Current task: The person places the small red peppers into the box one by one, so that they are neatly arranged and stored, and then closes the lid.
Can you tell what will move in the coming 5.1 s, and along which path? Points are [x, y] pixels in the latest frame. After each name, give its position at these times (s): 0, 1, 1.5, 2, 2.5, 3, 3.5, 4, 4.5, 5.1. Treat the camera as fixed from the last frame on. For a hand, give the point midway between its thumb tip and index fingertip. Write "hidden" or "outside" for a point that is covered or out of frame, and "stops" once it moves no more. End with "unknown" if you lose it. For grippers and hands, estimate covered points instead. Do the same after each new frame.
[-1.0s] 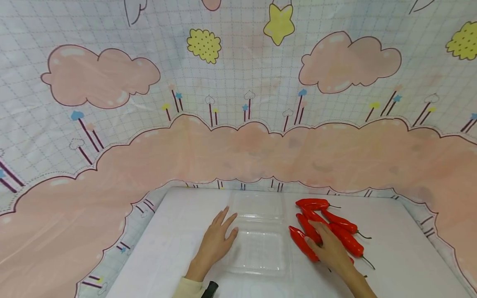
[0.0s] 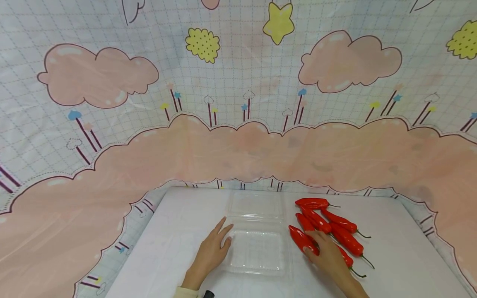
red chili pepper: [303, 243] [302, 242] [306, 239] [307, 235] [305, 233] [299, 229] [287, 229] [277, 232] [268, 236] [260, 243]
right hand: [298, 243] [297, 248] [302, 244] [304, 241] [303, 239] [296, 234] [286, 235] [275, 237] [266, 241] [259, 246]

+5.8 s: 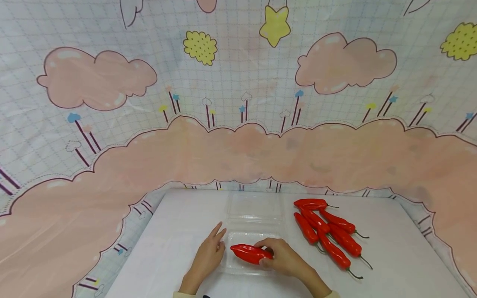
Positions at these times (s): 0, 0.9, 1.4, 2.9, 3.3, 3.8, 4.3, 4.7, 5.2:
right hand: [251, 257] [251, 263] [251, 264] [268, 238] [279, 238] [296, 235] [309, 235] [317, 238] [321, 243]

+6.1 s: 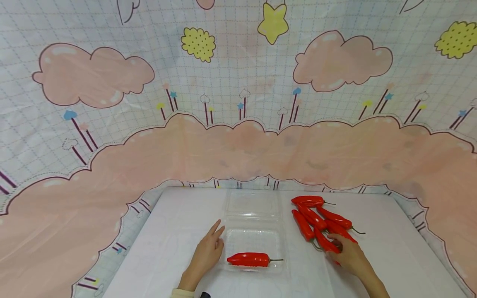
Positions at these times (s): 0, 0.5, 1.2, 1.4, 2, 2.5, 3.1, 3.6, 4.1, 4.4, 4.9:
red chili pepper: [329, 247] [328, 242] [324, 231] [322, 230] [313, 228] [302, 227] [293, 228] [284, 228] [275, 232] [270, 233] [261, 235]
right hand: [321, 245] [322, 243] [320, 234] [318, 233] [308, 230] [299, 231] [290, 231] [282, 231] [272, 235] [266, 236] [257, 238]

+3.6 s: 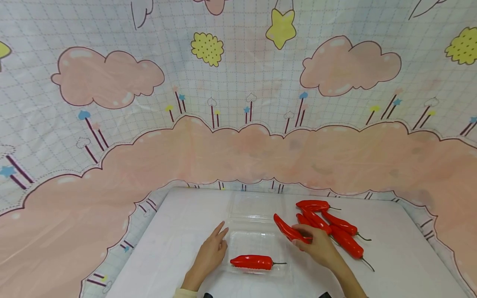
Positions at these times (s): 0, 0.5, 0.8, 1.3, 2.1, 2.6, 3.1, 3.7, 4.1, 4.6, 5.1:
red chili pepper: [288, 231] [279, 235] [273, 236] [264, 237] [254, 243] [252, 246] stops
right hand: [286, 234] [276, 237] [270, 239] [261, 240] [251, 247] [249, 249] [248, 251] [248, 247] [251, 240] [258, 231] [271, 227]

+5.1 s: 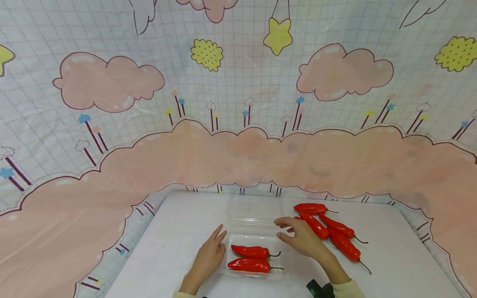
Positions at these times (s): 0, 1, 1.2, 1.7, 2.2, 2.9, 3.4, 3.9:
right hand: [269, 230] [298, 220] [304, 220] [315, 218] [324, 219] [333, 226] [335, 232] [333, 235]

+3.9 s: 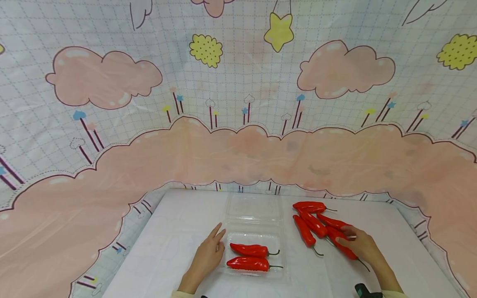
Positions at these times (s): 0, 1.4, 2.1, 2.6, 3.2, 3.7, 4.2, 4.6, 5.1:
plump red chili pepper: [342, 243] [341, 240] [330, 231] [320, 227] [311, 226] [301, 225] [293, 226] [285, 227] [277, 231]
right hand: [332, 233] [335, 233] [326, 227] [316, 224] [306, 224] [297, 222] [288, 222] [280, 224] [270, 228]

